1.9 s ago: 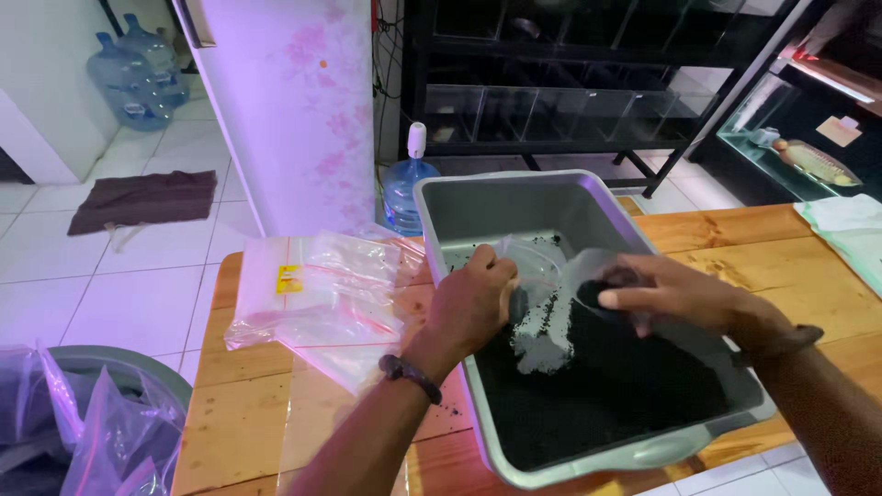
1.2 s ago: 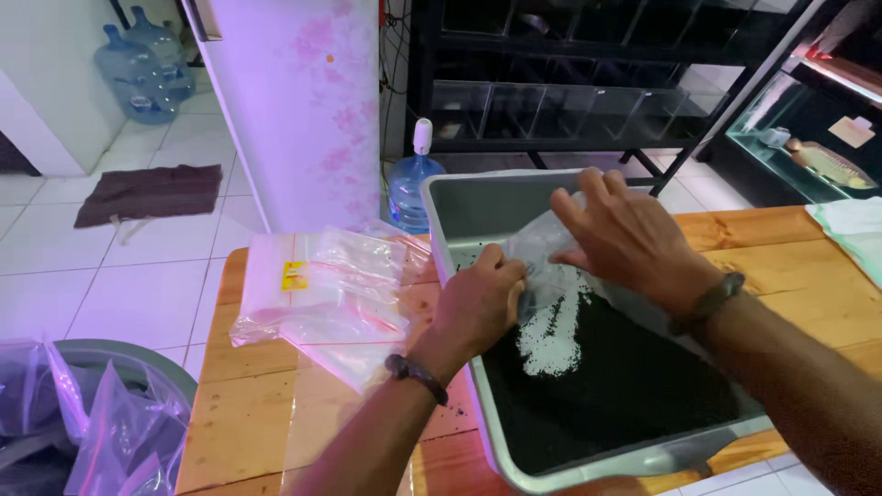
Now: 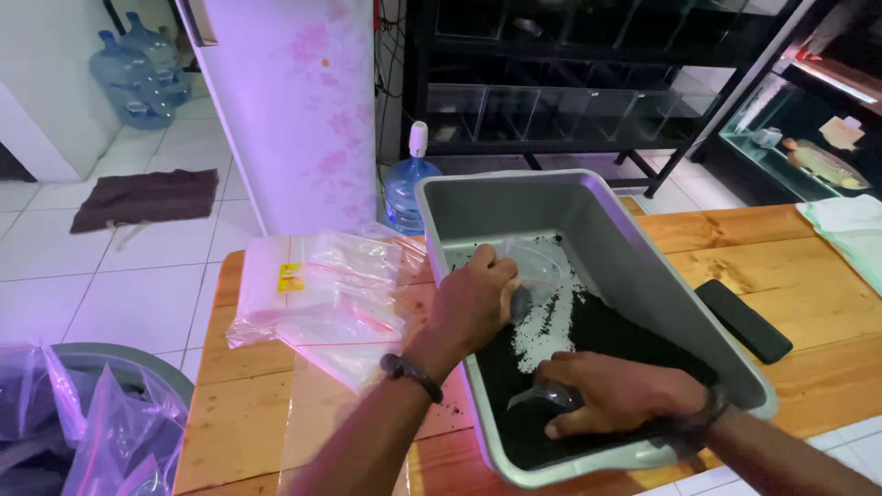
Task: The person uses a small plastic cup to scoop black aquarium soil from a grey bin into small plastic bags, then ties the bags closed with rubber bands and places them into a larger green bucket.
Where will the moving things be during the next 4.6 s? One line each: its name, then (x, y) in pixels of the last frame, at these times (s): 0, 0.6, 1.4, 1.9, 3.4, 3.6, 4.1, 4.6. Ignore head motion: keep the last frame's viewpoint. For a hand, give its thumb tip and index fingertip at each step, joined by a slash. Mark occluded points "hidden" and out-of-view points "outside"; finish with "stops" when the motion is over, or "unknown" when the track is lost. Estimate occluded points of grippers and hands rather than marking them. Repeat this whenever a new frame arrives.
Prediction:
small clear plastic scoop cup: (549, 401) (606, 286) (577, 230) (568, 352) hidden hidden (587, 296) (587, 296)
clear zip bag with black soil: (533, 280) (533, 281) (533, 281) (535, 281) (561, 298) (571, 282) (508, 245) (343, 394)
left hand: (516, 285)/(506, 282) (519, 289)/(510, 283) (515, 285)/(512, 282) (517, 282)/(512, 281) (535, 244)/(545, 230) (547, 211)/(552, 204) (454, 137)/(454, 128) (278, 350)/(284, 335)
right hand: (550, 434)/(548, 404) (617, 295)/(598, 299) (556, 254)/(593, 198) (574, 323)/(586, 268) (640, 273)/(636, 270) (660, 244)/(660, 244) (633, 160)/(635, 162) (418, 349)/(417, 346)

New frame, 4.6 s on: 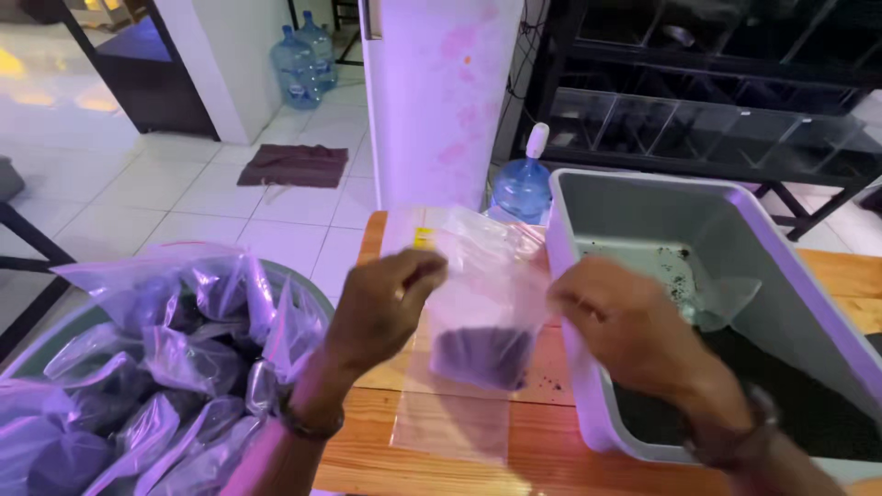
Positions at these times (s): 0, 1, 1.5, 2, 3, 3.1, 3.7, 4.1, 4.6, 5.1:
clear zip bag with black soil: (485, 325) (462, 352) (464, 352) (463, 354) (454, 355) (455, 359) (467, 360) (464, 356) (296, 341) (137, 347)
left hand: (443, 277)/(447, 267) (445, 322)/(438, 324) (460, 327)/(452, 302) (469, 335)/(460, 304) (454, 350)/(437, 288) (473, 352)/(462, 295) (459, 331)/(446, 291) (424, 324)/(427, 322) (242, 291)/(245, 281) (123, 286)/(135, 280)
right hand: (555, 304)/(554, 302) (513, 337)/(533, 302) (514, 336)/(518, 326) (502, 344)/(518, 314) (486, 340)/(486, 334) (483, 343)/(483, 339) (544, 341)/(556, 326) (541, 336)/(531, 329) (395, 289)/(398, 286) (179, 335)/(183, 334)

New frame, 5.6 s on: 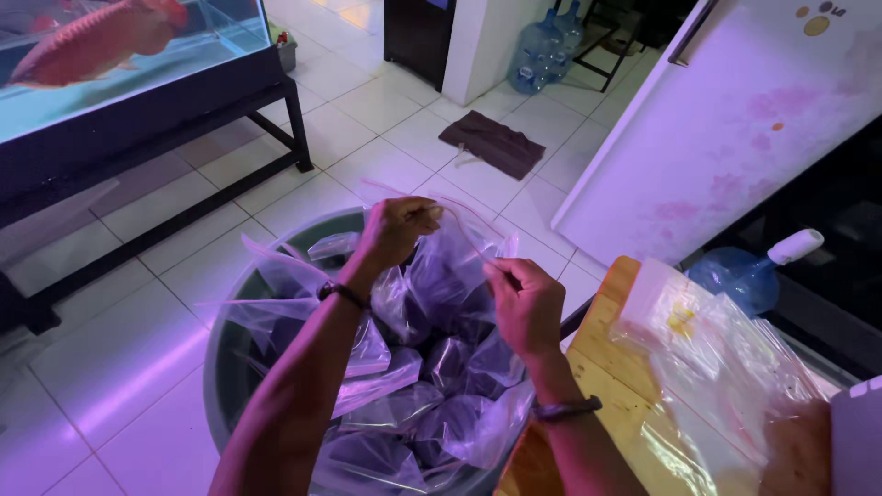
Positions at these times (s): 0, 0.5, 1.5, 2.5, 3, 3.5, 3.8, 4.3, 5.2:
clear zip bag with black soil: (445, 273) (435, 282) (460, 282) stops
clear zip bag with red seal line: (696, 441) (696, 441) (696, 441) outside outside outside outside outside outside
left hand: (436, 217)/(443, 208) (437, 234)/(443, 230) (592, 313)/(595, 302) (699, 420)/(696, 418) (756, 438)/(790, 413) outside outside outside/(703, 495) outside
right hand: (487, 264)/(489, 266) (479, 273)/(473, 276) (590, 328)/(592, 328) (732, 493)/(745, 472) outside outside outside outside outside

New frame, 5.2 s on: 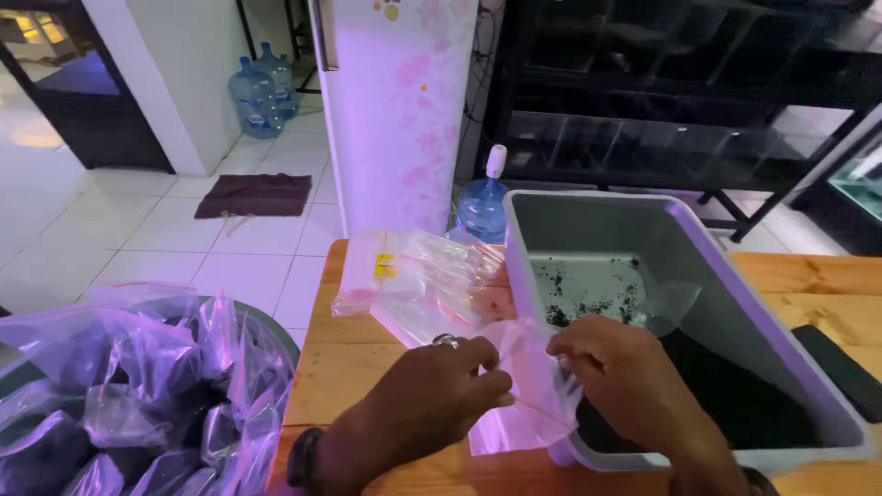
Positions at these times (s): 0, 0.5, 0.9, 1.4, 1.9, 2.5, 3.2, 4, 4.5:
small clear plastic scoop cup: (668, 306) (673, 304) (633, 329) (625, 341) (587, 347) (600, 381) (638, 278) (664, 334) (616, 372)
clear zip bag with red seal line: (521, 386) (565, 367) (573, 343) (729, 182) (612, 260) (606, 289) stops
left hand: (507, 398)/(491, 387) (542, 361)/(532, 351) (551, 339)/(542, 329) (668, 183)/(658, 179) (593, 266)/(584, 265) (594, 290)/(586, 286) (596, 294)/(596, 286) (588, 291)/(584, 285) (588, 293)/(584, 287)
right hand: (569, 355)/(552, 355) (677, 315)/(697, 282) (651, 324)/(596, 283) (610, 333)/(599, 280) (622, 358)/(576, 327) (630, 419)/(583, 386) (647, 303)/(640, 271) (683, 357)/(666, 325) (642, 377)/(609, 351)

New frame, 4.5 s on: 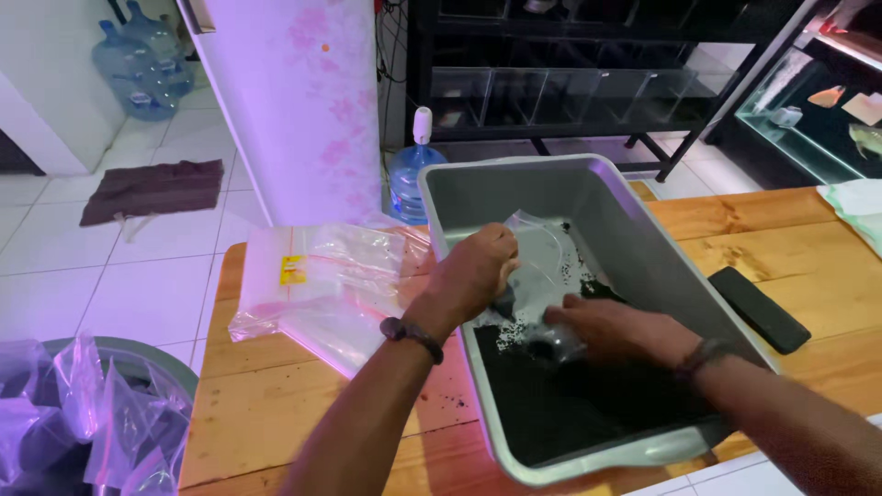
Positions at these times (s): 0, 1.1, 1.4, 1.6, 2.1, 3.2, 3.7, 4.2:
small clear plastic scoop cup: (554, 343) (595, 241) (550, 239) (559, 226) (581, 333) (590, 327) (552, 242) (614, 301)
right hand: (579, 345)/(546, 322) (609, 286)/(598, 226) (578, 261)/(559, 211) (594, 250)/(565, 196) (608, 336)/(586, 312) (613, 369)/(564, 310) (579, 266)/(556, 223) (651, 323)/(624, 277)

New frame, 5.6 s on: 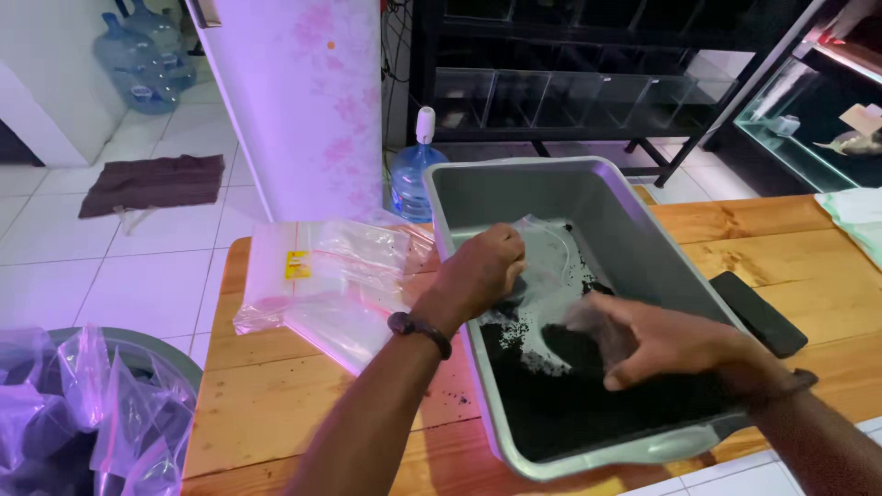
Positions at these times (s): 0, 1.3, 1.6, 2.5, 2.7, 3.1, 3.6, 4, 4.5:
small clear plastic scoop cup: (587, 335) (557, 340) (530, 363) (592, 330) (600, 252) (554, 238) (586, 346) (577, 377) (559, 389)
right hand: (602, 389)/(569, 331) (586, 347)/(558, 312) (562, 372)/(516, 345) (611, 377)/(569, 312) (612, 296)/(595, 246) (585, 256)/(567, 216) (629, 354)/(598, 325) (614, 394)/(573, 367) (599, 416)/(546, 388)

